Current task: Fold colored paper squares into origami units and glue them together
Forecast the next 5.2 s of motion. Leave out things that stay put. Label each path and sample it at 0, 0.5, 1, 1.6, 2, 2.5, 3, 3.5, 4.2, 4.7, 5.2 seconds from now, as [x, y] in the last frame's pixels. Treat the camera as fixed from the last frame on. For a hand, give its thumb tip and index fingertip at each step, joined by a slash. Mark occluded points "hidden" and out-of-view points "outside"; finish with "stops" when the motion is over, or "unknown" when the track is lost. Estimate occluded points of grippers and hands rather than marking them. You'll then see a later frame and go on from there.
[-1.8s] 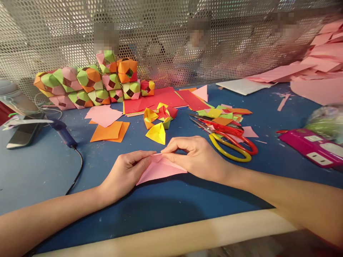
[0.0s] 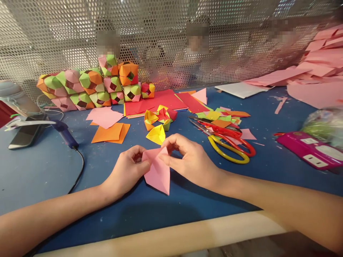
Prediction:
pink origami paper: [158, 169] [158, 173] [157, 175] [162, 176] [161, 177] [161, 174] [159, 180] [162, 188] [157, 166] [153, 157] [152, 157]
left hand: [151, 161]/[149, 162] [149, 163]/[148, 164] [151, 160]/[148, 165] [157, 164]/[154, 165] [156, 163]/[154, 167] [157, 161]/[157, 162] [154, 163]/[155, 170] [154, 170]/[157, 177] [150, 156]/[149, 160] [149, 154]/[146, 159] [151, 156]/[143, 157]
right hand: [162, 155]/[164, 152] [160, 159]/[162, 158] [162, 165]/[158, 166] [158, 160]/[155, 161] [158, 161]/[154, 161] [160, 158]/[157, 163] [157, 162]/[154, 164] [156, 167]/[156, 170] [157, 157]/[156, 156] [160, 153]/[155, 144] [159, 153]/[161, 145]

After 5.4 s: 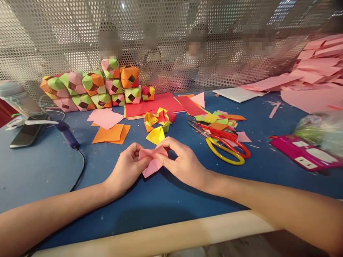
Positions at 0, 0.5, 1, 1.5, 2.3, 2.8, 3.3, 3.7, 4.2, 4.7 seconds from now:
left hand: [151, 156]/[145, 157] [155, 158]/[149, 165] [153, 158]/[151, 165] [155, 158]/[155, 156] [154, 156]/[155, 158] [154, 156]/[157, 160] [153, 156]/[157, 159] [150, 152]/[154, 154] [147, 151]/[151, 149] [152, 154]/[155, 156]
right hand: [159, 155]/[159, 154] [160, 153]/[163, 156] [166, 144]/[161, 154] [154, 157]/[154, 158] [157, 155]/[159, 160] [158, 156]/[161, 163] [158, 157]/[162, 163] [157, 156]/[158, 158] [159, 153]/[160, 156] [159, 154]/[157, 154]

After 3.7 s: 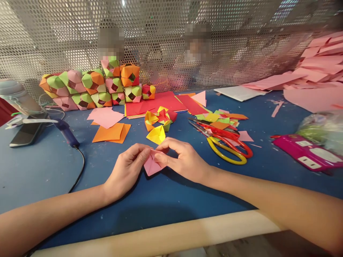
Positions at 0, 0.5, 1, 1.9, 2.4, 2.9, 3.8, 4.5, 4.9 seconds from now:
pink origami paper: [153, 163] [155, 159] [157, 162] [157, 169] [155, 165] [154, 167] [157, 168] [153, 164] [150, 159]
left hand: [150, 151]/[154, 153] [147, 150]/[152, 148] [152, 153]/[156, 155] [155, 160]/[155, 166] [154, 153]/[159, 152] [154, 155]/[159, 157] [156, 160]/[156, 164] [148, 160]/[154, 159] [148, 157]/[151, 154]
right hand: [157, 155]/[158, 157] [160, 152]/[160, 155] [159, 154]/[157, 154] [159, 154]/[156, 159] [159, 154]/[158, 159] [158, 156]/[160, 164] [160, 156]/[160, 155] [160, 151]/[162, 157] [164, 132]/[167, 132]

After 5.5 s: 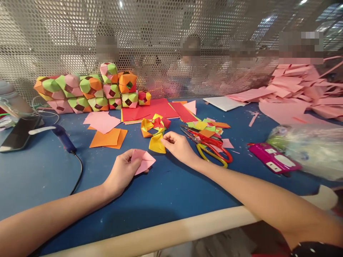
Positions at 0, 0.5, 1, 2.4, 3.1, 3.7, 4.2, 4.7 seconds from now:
pink origami paper: [143, 161] [146, 162] [144, 158] [136, 158] [135, 153] [138, 153] [140, 157] [139, 157]
yellow origami unit: [157, 144] [155, 145] [155, 153] [155, 136] [133, 142] [137, 144] [138, 147] [135, 147]
left hand: [143, 158]/[149, 159] [146, 157]/[146, 159] [146, 155]/[150, 152] [136, 151]/[137, 152] [133, 148]/[132, 150] [134, 151]/[136, 143] [138, 153]/[138, 149] [139, 153]/[140, 151]
right hand: [161, 140]/[164, 142] [159, 142]/[164, 145] [158, 149]/[161, 151] [159, 134]/[163, 137] [140, 145]/[142, 149] [145, 149]/[148, 153] stops

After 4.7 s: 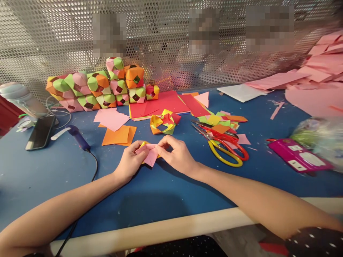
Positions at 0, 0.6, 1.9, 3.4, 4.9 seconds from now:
pink origami paper: [151, 156] [151, 157] [152, 159] [143, 184] [106, 166]
yellow origami unit: [146, 146] [146, 148] [148, 150] [150, 193] [110, 163]
blue hot glue gun: [79, 138] [79, 138] [79, 138] [79, 138] [118, 169]
left hand: [150, 151]/[151, 149] [148, 154]/[150, 151] [148, 154]/[148, 154] [133, 180]/[139, 180] [102, 168]/[108, 164]
right hand: [156, 147]/[161, 151] [154, 152]/[157, 148] [154, 151]/[157, 157] [107, 148]/[106, 142] [117, 178]/[120, 175]

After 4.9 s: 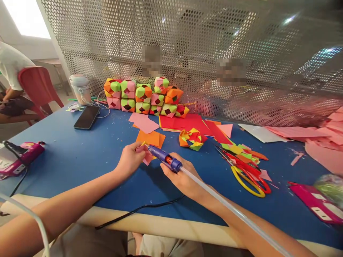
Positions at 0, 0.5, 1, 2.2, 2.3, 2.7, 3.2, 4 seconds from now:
pink origami paper: [146, 155] [147, 157] [147, 157] [155, 152] stops
yellow origami unit: [150, 153] [152, 156] [153, 157] [161, 154] [161, 155] stops
blue hot glue gun: [164, 158] [167, 158] [165, 158] [175, 155] [176, 155] [174, 157] [175, 157] [177, 156]
left hand: [143, 155]/[147, 154] [145, 155]/[150, 155] [144, 155]/[150, 156] [152, 151]/[156, 152] [152, 152]/[157, 153] stops
right hand: [163, 165]/[165, 163] [164, 164]/[167, 164] [164, 165]/[167, 164] [175, 160]/[176, 159] [175, 159]/[176, 159] [176, 162]/[176, 162] [176, 160]/[177, 161] [177, 160]/[179, 162]

